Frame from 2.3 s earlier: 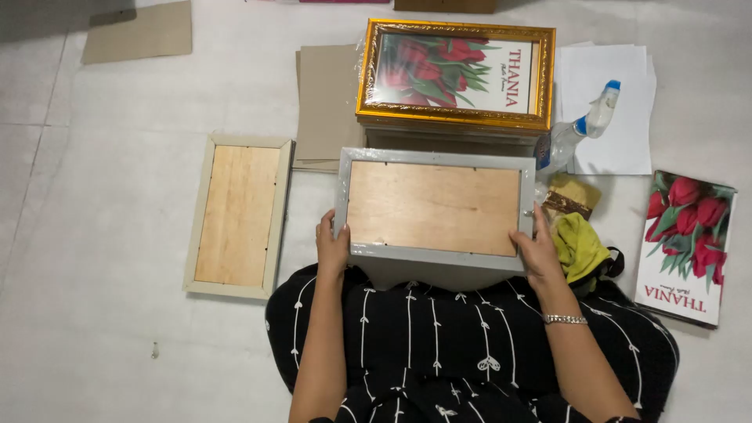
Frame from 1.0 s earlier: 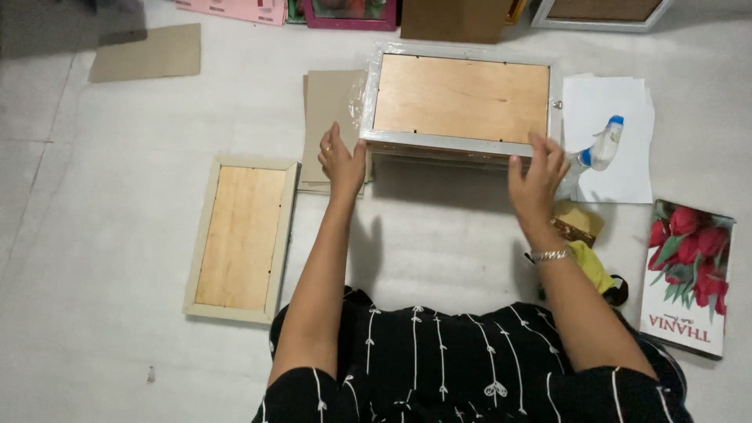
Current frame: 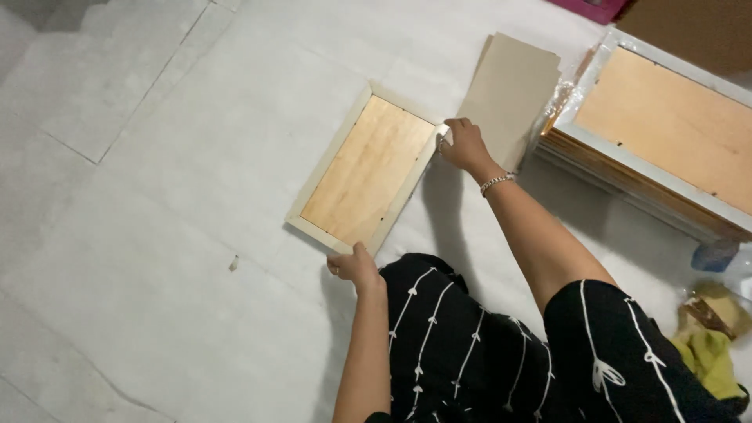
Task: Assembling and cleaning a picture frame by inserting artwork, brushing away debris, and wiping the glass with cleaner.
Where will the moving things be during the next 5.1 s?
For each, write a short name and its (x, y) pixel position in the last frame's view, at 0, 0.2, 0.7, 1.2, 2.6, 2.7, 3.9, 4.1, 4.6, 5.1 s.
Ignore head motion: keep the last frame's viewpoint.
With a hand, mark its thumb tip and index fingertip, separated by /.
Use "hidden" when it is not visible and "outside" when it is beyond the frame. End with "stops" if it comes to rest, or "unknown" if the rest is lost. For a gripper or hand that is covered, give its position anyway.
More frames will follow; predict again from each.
beige picture frame with gold trim: (367, 173) (361, 172) (368, 169) (438, 204) (606, 287) (612, 295) (554, 258) (553, 257) (553, 264) (553, 264)
yellow cloth with black edging: (709, 362) (709, 362) (709, 362) (709, 362) (709, 362) (709, 362) (709, 362) (709, 362) (706, 346) outside
left hand: (359, 245)/(332, 252) (362, 247)/(333, 252) (345, 250)/(329, 252) (348, 228)/(333, 220) (465, 204)/(470, 215) (465, 199)/(470, 211) (458, 232)/(449, 223) (463, 241)/(450, 224) (454, 237)/(436, 213) (454, 221)/(420, 203)
right hand: (443, 144)/(445, 122) (425, 141)/(439, 112) (445, 125)/(440, 110) (534, 239)/(538, 222) (711, 339)/(701, 330) (729, 341)/(712, 332) (613, 310)/(620, 306) (610, 308)/(619, 305) (649, 327)/(695, 319) (709, 354)/(720, 338)

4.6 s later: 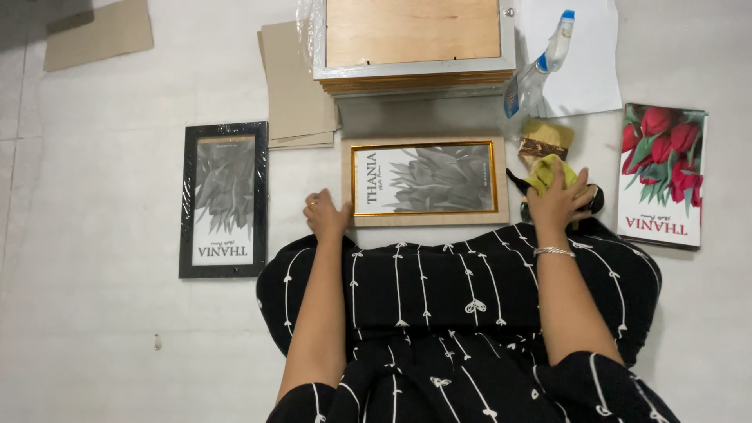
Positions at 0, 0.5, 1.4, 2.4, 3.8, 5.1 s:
wooden paintbrush with green tip: (542, 148) (542, 148) (553, 159) (506, 199) (369, 158) (489, 153)
yellow cloth with black edging: (555, 182) (571, 170) (565, 196) stops
left hand: (349, 204)/(325, 192) (343, 191)/(310, 192) (343, 192)/(311, 192) (344, 193)/(312, 191) (334, 188)/(316, 192) (353, 192)/(313, 191)
right hand: (531, 190)/(555, 165) (570, 186)/(568, 170) (569, 177)/(589, 165) (495, 177)/(515, 181) (362, 156)/(366, 147) (492, 166)/(494, 152)

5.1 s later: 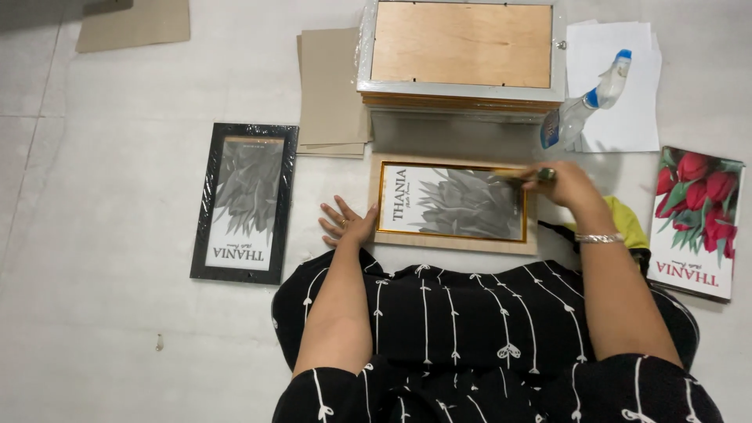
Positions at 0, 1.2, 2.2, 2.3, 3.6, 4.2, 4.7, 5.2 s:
wooden paintbrush with green tip: (521, 176) (493, 150) (442, 144) (427, 150) (416, 165) (526, 189) (383, 187) (540, 210)
left hand: (377, 203)/(335, 198) (377, 204)/(336, 199) (377, 204)/(336, 200) (378, 204)/(336, 200) (362, 201)/(337, 203) (362, 200)/(337, 201) (357, 198)/(336, 201) (357, 196)/(335, 199)
right hand: (524, 190)/(526, 175) (490, 165)/(491, 149) (437, 162)/(434, 151) (435, 160)/(428, 153) (410, 158)/(419, 151) (518, 183)/(532, 183) (382, 186)/(381, 180) (532, 204)/(534, 200)

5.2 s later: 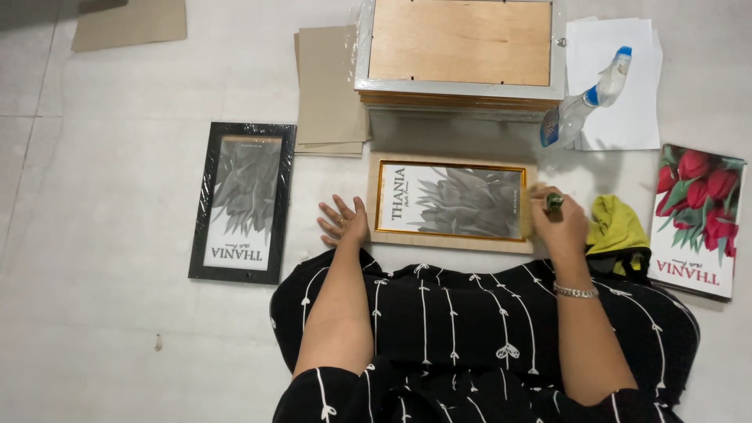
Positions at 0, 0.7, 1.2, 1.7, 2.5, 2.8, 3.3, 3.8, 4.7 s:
wooden paintbrush with green tip: (538, 208) (386, 213) (531, 225) (525, 185) (450, 198) (457, 152) (423, 175) (406, 194) (558, 167)
right hand: (530, 203)/(532, 199) (385, 212)/(385, 204) (523, 222)/(533, 216) (522, 182)/(527, 171) (451, 188)/(455, 174) (453, 163)/(457, 150) (420, 173)/(420, 159) (399, 192)/(397, 181) (539, 159)/(550, 171)

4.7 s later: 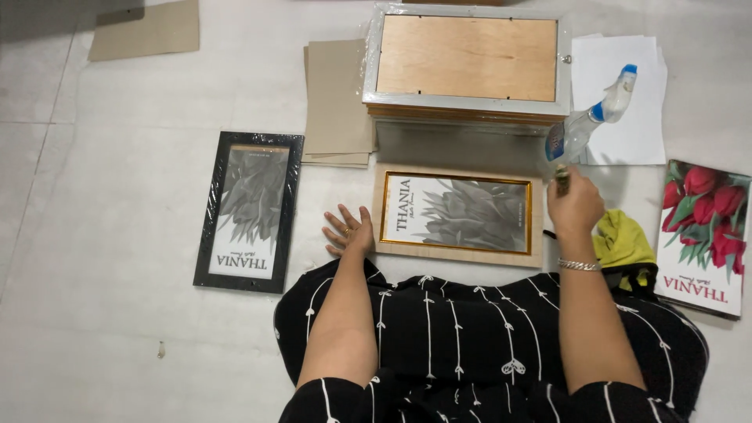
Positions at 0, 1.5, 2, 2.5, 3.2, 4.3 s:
wooden paintbrush with green tip: (562, 181) (451, 221) (418, 226) (533, 229) (576, 204) (580, 207)
clear spray bottle with blue nozzle: (586, 120) (586, 120) (586, 120) (586, 120) (586, 120) (572, 250)
right hand: (543, 172)/(554, 184) (453, 220)/(459, 213) (424, 229)/(421, 219) (525, 223)/(540, 219) (563, 221)/(559, 216) (533, 219)/(546, 238)

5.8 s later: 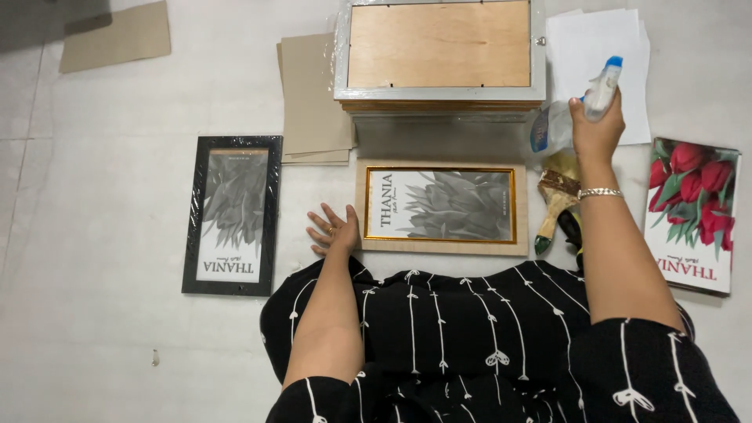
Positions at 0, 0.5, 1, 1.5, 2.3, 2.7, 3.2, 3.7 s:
yellow cloth with black edging: (575, 228) (596, 229) (570, 210) (400, 202) (392, 237) (393, 186) (418, 223) (435, 214)
right hand: (573, 104)/(599, 84) (575, 225)/(591, 214) (587, 212)/(599, 187) (421, 205)/(402, 187) (395, 251)/(380, 237) (396, 194)/(381, 176) (430, 233)/(410, 218) (446, 226)/(429, 211)

